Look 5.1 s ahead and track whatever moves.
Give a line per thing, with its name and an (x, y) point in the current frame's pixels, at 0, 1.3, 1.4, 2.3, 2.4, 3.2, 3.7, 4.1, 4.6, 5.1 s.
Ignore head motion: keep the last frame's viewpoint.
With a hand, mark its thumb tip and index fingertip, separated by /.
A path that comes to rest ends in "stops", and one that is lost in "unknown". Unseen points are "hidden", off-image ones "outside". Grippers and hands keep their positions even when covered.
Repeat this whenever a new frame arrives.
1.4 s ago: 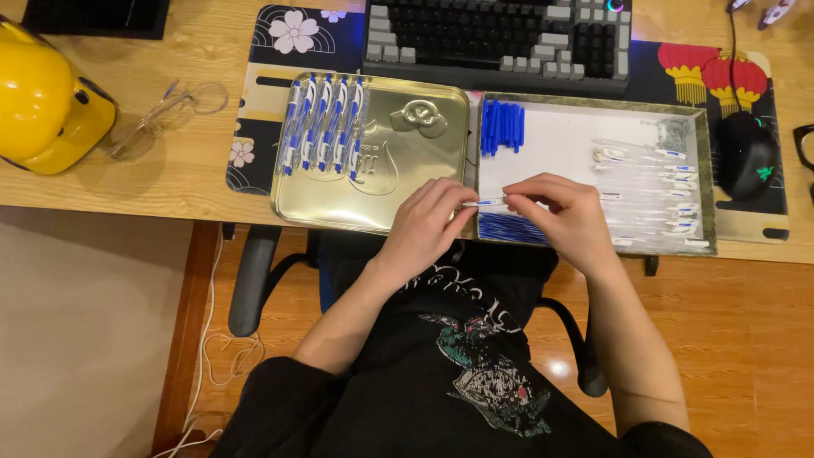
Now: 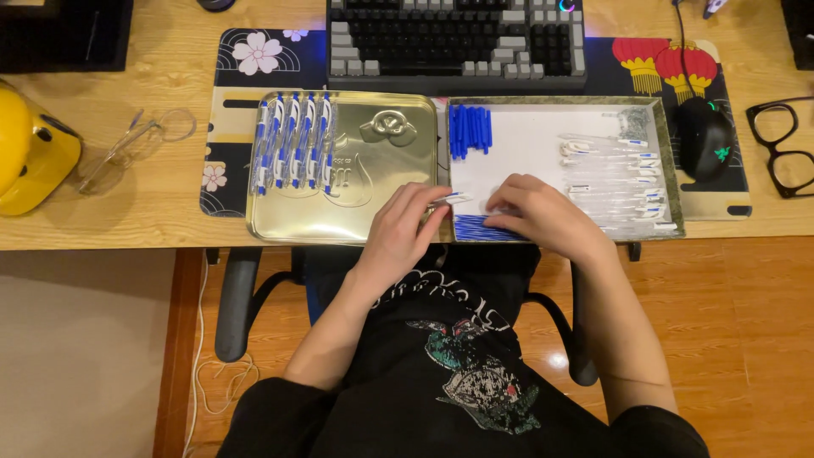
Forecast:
clear pen barrel with white clip: (435, 205) (432, 213) (434, 212) (434, 218) (431, 217) (426, 221) (428, 222) (427, 222) (430, 222) (430, 228)
thin blue ink refill: hidden (496, 188) (498, 190) (477, 212) (451, 213) hidden hidden hidden hidden hidden
blue pen plunger: hidden hidden hidden hidden hidden (497, 137) (513, 152) (490, 182) (466, 215) (463, 220)
left hand: (445, 208)/(451, 191) (450, 216)/(454, 202) (447, 214)/(459, 198) (454, 219)/(456, 206) (451, 218)/(453, 206) (452, 219)/(450, 210) (453, 220)/(453, 213) (453, 219)/(452, 210) (454, 220)/(456, 211) (455, 225)/(461, 215)
right hand: (489, 224)/(491, 209) (496, 204)/(509, 152) (496, 201)/(502, 158) (483, 214)/(481, 205) (472, 210)/(464, 185) (498, 163)/(500, 152) (524, 161)/(527, 160) (493, 193)/(484, 180) (476, 220)/(470, 211) (467, 225)/(460, 213)

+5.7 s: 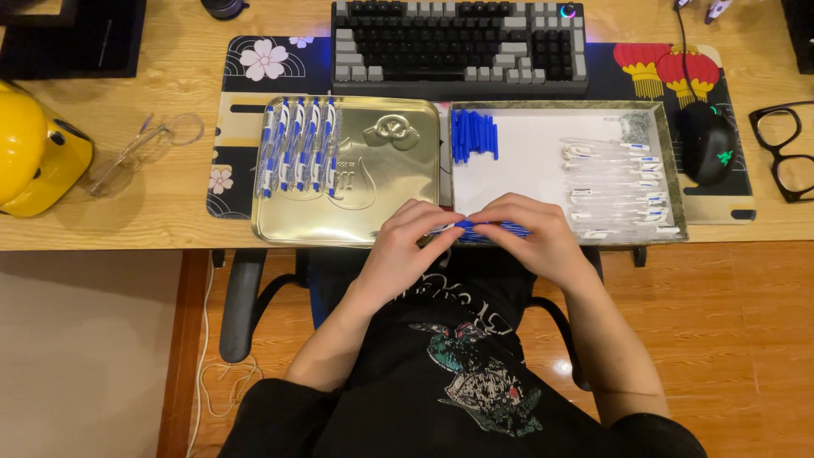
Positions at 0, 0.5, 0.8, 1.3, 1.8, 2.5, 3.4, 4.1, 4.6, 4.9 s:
clear pen barrel with white clip: (435, 230) (416, 234) (411, 235) (399, 220) (376, 177) (389, 191) (355, 149) (343, 135) (337, 145) (337, 145)
blue pen plunger: (464, 225) (455, 227) (450, 228) (446, 212) (402, 147) (421, 166) hidden hidden hidden hidden
left hand: (459, 231)/(462, 219) (459, 233)/(455, 224) (455, 237)/(451, 225) (440, 223)/(445, 208) (380, 185)/(385, 161) (403, 205)/(413, 193) (361, 162)/(364, 159) (356, 147)/(346, 140) (409, 203)/(413, 182) (430, 209)/(439, 192)
right hand: (474, 229)/(471, 220) (459, 262)/(445, 208) (457, 274)/(449, 206) (498, 250)/(503, 189) (491, 259)/(483, 204) (484, 273)/(464, 230) (533, 250)/(518, 213) (591, 202)/(595, 177) (597, 193)/(594, 182) (594, 191)/(597, 182)

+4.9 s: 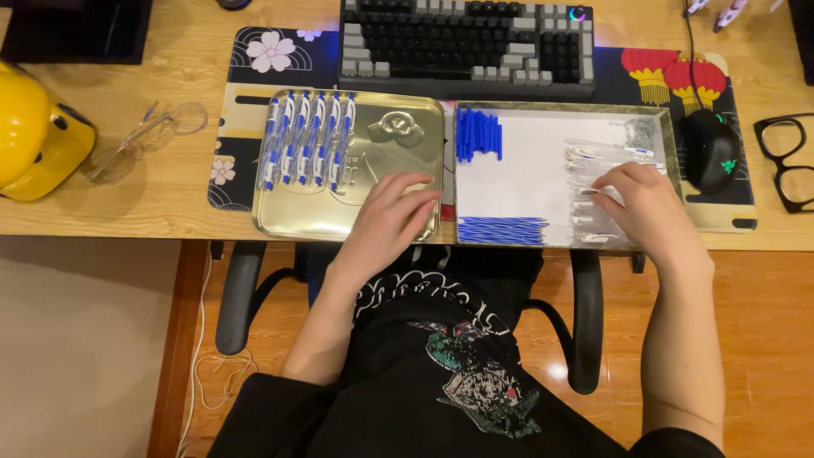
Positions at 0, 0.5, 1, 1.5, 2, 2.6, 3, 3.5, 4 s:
clear pen barrel with white clip: (610, 192) (524, 240) (461, 239) (462, 235) (448, 223) (447, 228) (446, 237) (442, 237) (448, 232)
left hand: (432, 209)/(441, 192) (480, 246)/(486, 225) (465, 245)/(475, 228) (466, 243)/(478, 225) (458, 230)/(473, 200) (461, 234)/(477, 211) (467, 239)/(477, 224) stops
right hand: (596, 197)/(599, 188) (516, 250)/(513, 232) (599, 145)/(600, 134) (640, 140)/(636, 145) (647, 130)/(637, 122) (651, 122)/(642, 114) (488, 237)/(484, 227) (485, 231)/(481, 228) (482, 235)/(479, 215)

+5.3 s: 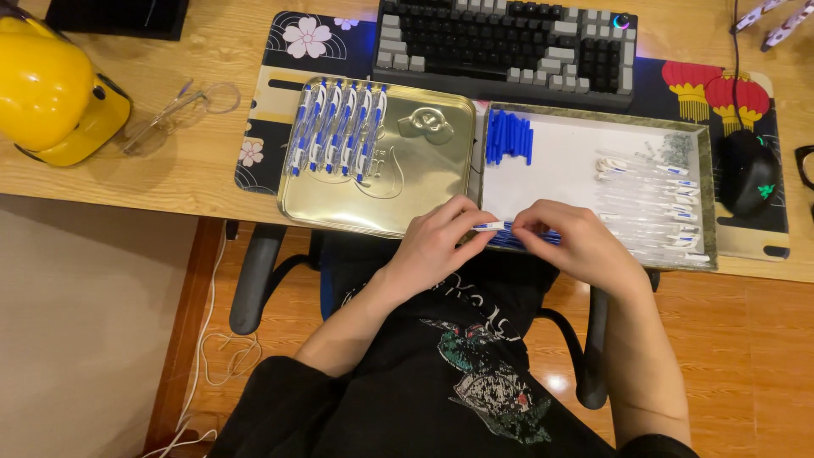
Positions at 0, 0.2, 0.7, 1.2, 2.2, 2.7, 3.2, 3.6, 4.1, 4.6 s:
clear pen barrel with white clip: (476, 228) (473, 225) (452, 219) (470, 235) (457, 227) (456, 230) (459, 229) (462, 230) (464, 233) (468, 236)
thin blue ink refill: (524, 229) (524, 229) (536, 193) (561, 204) hidden hidden hidden hidden hidden hidden
blue pen plunger: hidden hidden (529, 148) (529, 148) (529, 148) (532, 149) (547, 176) (527, 194) (498, 231) (501, 230)
left hand: (489, 234)/(493, 220) (487, 231)/(490, 221) (479, 222)/(482, 204) (495, 238)/(502, 230) (484, 228)/(484, 218) (486, 229)/(487, 221) (488, 231)/(490, 223) (491, 235)/(491, 222) (491, 236)/(492, 226) (492, 240)/(491, 230)
right hand: (518, 236)/(513, 231) (519, 233)/(510, 227) (539, 215)/(534, 204) (529, 220)/(543, 205) (527, 176)/(535, 138) (536, 181)/(532, 158) (555, 188)/(555, 171) (527, 206)/(515, 186) (503, 237)/(498, 228) (502, 239)/(500, 223)

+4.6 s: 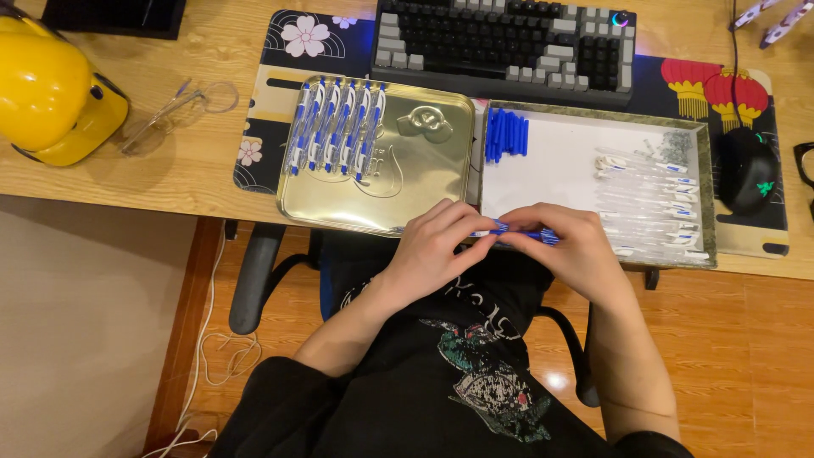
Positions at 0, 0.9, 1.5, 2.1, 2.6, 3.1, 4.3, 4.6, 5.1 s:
clear pen barrel with white clip: (468, 234) (469, 233) (476, 234) (420, 200) (422, 164) (416, 152) (384, 132) stops
blue pen plunger: (501, 228) (503, 229) (472, 213) (442, 197) hidden hidden hidden hidden hidden
left hand: (492, 237)/(491, 227) (492, 235)/(496, 223) (488, 240)/(499, 214) (445, 199)/(450, 183) (406, 180)/(415, 171) (415, 183)/(416, 179) (409, 171)/(399, 147) (414, 175)/(409, 153) (420, 179)/(416, 156)
right hand: (503, 237)/(501, 221) (513, 237)/(513, 230) (519, 227)/(518, 212) (531, 231)/(520, 221) (526, 236)/(514, 228) (524, 241)/(513, 231) (635, 208)/(637, 200) (635, 203)/(640, 202) (663, 159)/(665, 153)

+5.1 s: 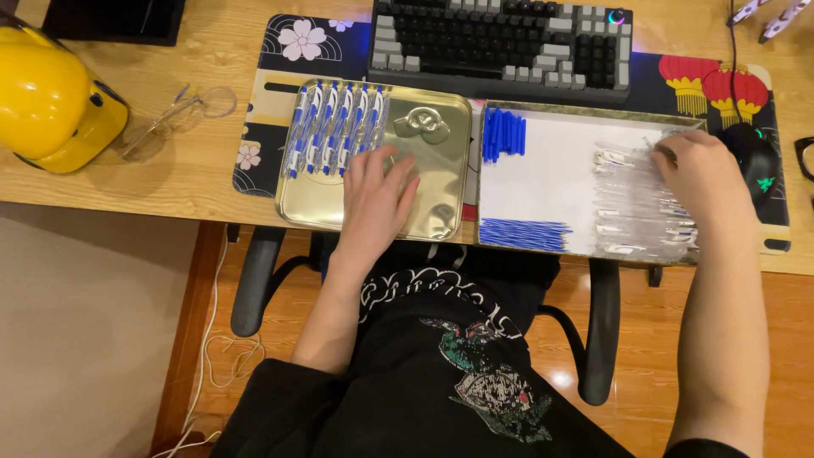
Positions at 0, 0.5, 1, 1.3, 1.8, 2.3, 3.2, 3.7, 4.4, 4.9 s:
clear pen barrel with white clip: (645, 159) (647, 160) (639, 149) (581, 177) (499, 202) (483, 205) (472, 219) (482, 220) (481, 217) (471, 216)
left hand: (416, 182)/(411, 159) (418, 184)/(414, 158) (420, 185)/(417, 162) (482, 225)/(486, 199) (476, 227)/(489, 203) (473, 219)/(490, 194) (481, 227)/(491, 201) (488, 225)/(498, 213) (486, 221)/(497, 207) (482, 219)/(493, 205)
right hand: (661, 157)/(663, 151) (630, 172)/(634, 158) (637, 154)/(645, 147) (583, 182)/(581, 172) (609, 156)/(616, 142) (651, 156)/(647, 157) (669, 146)/(659, 117) (523, 218)/(519, 210) (520, 215)/(512, 206) (520, 234)/(524, 226)

